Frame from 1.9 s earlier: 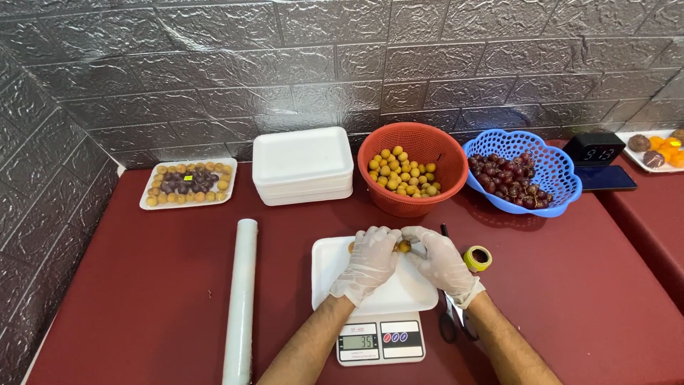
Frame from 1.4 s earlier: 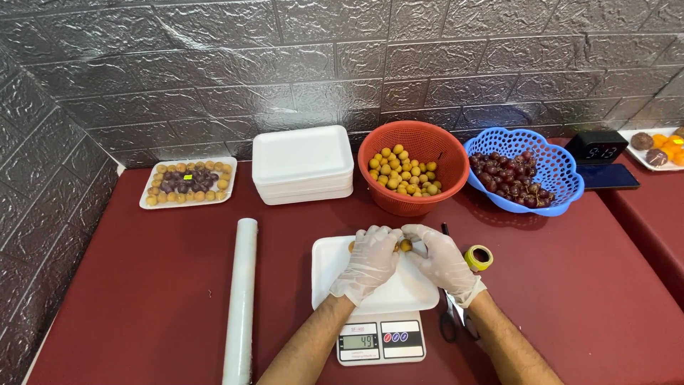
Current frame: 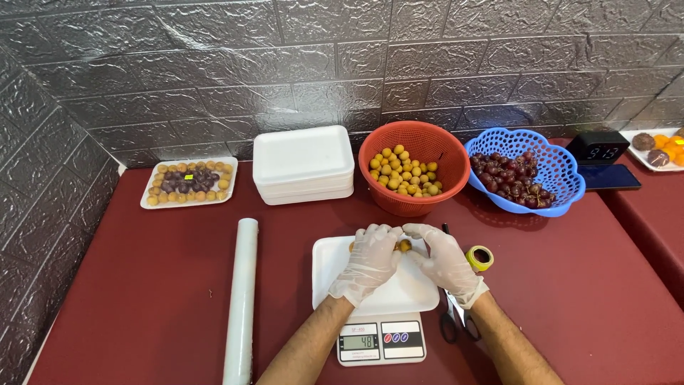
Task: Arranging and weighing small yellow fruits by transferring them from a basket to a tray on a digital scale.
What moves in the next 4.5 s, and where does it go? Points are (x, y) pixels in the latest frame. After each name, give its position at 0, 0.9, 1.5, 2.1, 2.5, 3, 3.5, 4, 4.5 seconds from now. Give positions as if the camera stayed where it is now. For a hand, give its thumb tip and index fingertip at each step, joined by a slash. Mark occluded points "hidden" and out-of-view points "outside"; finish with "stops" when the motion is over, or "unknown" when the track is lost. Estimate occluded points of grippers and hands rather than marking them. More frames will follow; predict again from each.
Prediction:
left hand: (397, 253)/(400, 236) (401, 156)/(406, 154) (397, 155)/(403, 147) (398, 156)/(403, 146) (397, 153)/(400, 150) (394, 157)/(402, 152) (397, 153)/(399, 148) (402, 150)/(404, 141) (396, 164)/(398, 150)
right hand: (409, 254)/(402, 229) (410, 166)/(406, 157) (398, 168)/(400, 165) (397, 173)/(398, 170) (396, 167)/(400, 166) (403, 154)/(402, 148) (402, 159)/(400, 145) (404, 154)/(407, 137) (397, 167)/(399, 149)

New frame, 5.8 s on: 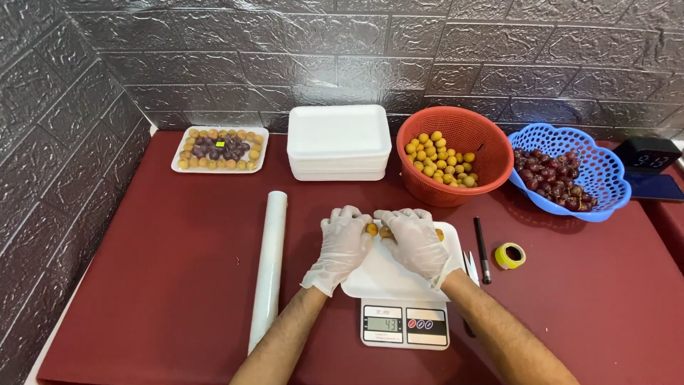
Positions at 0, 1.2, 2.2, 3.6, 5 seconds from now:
small yellow fruit: (371, 229) (371, 230) (356, 231) stops
left hand: (368, 238)/(370, 228) (367, 242)/(370, 226) (353, 244)/(354, 229) stops

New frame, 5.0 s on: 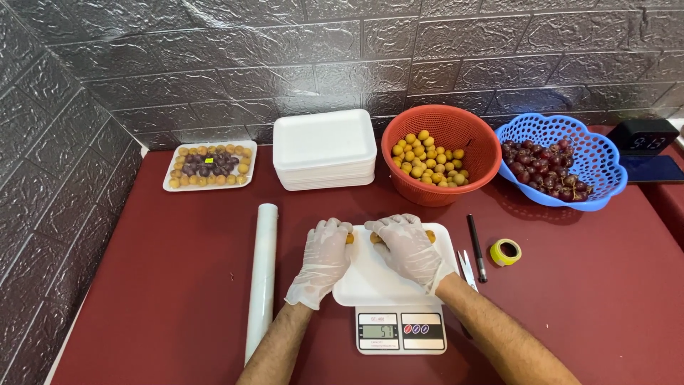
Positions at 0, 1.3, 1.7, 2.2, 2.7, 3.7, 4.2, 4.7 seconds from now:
left hand: (348, 250)/(350, 235) (416, 158)/(414, 158) (427, 146)/(428, 146) (434, 153)/(435, 156) (435, 162)/(434, 159) (432, 148)/(434, 142) (430, 144)/(434, 138) (430, 142)/(433, 134)
right hand: (376, 249)/(374, 236) (450, 157)/(447, 144) (446, 157)/(442, 151) (449, 168)/(450, 167) (446, 165)/(441, 161) (435, 152)/(435, 138) (433, 152)/(433, 138) (434, 148)/(433, 132)

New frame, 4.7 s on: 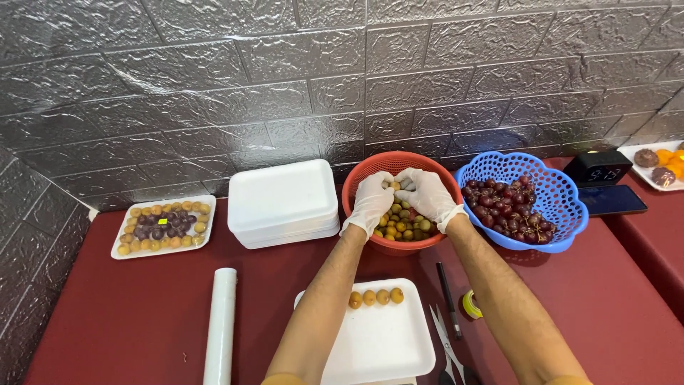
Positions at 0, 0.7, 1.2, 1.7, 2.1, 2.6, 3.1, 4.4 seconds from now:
small yellow fruit: (394, 186) (388, 195) (344, 261) (321, 304) (325, 306) stops
left hand: (393, 189)/(396, 180) (387, 202)/(388, 187) (346, 272)/(345, 254) (321, 317)/(322, 292) (314, 313)/(318, 292) (316, 315)/(319, 294) (318, 315)/(320, 291) (395, 199)/(400, 200)
right hand: (396, 197)/(394, 181) (387, 208)/(387, 187) (342, 277)/(337, 250) (327, 316)/(318, 288) (334, 322)/(321, 290) (334, 324)/(324, 297) (338, 308)/(328, 277) (408, 211)/(405, 207)

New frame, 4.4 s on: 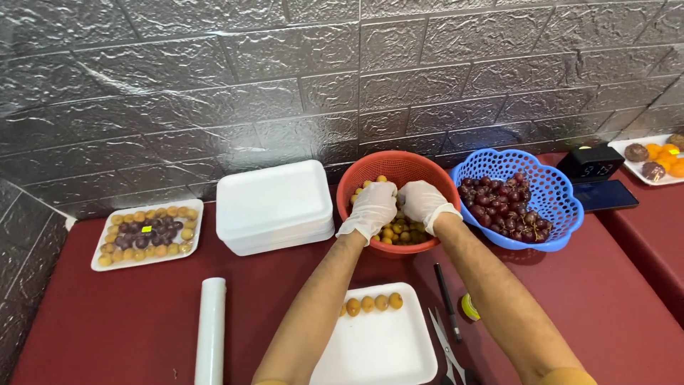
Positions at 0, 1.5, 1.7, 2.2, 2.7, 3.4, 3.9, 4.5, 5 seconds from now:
small yellow fruit: hidden hidden hidden hidden hidden (307, 330) (304, 321) (300, 319) (287, 317)
small yellow fruit: hidden (394, 190) (394, 191) (394, 188) (391, 192) (343, 271) (319, 307) (312, 314) (319, 317)
left hand: (391, 198)/(395, 199) (390, 197)/(389, 191) (388, 195)/(390, 191) (389, 192)/(390, 189) (385, 197)/(387, 189) (339, 281)/(339, 268) (306, 328)/(306, 309) (305, 325)/(305, 307) (294, 322)/(293, 303)
right hand: (403, 209)/(399, 205) (393, 200)/(387, 185) (392, 204)/(389, 185) (393, 200)/(389, 183) (390, 204)/(388, 183) (341, 286)/(334, 263) (323, 324)/(313, 301) (316, 327)/(305, 304) (315, 331)/(307, 311)

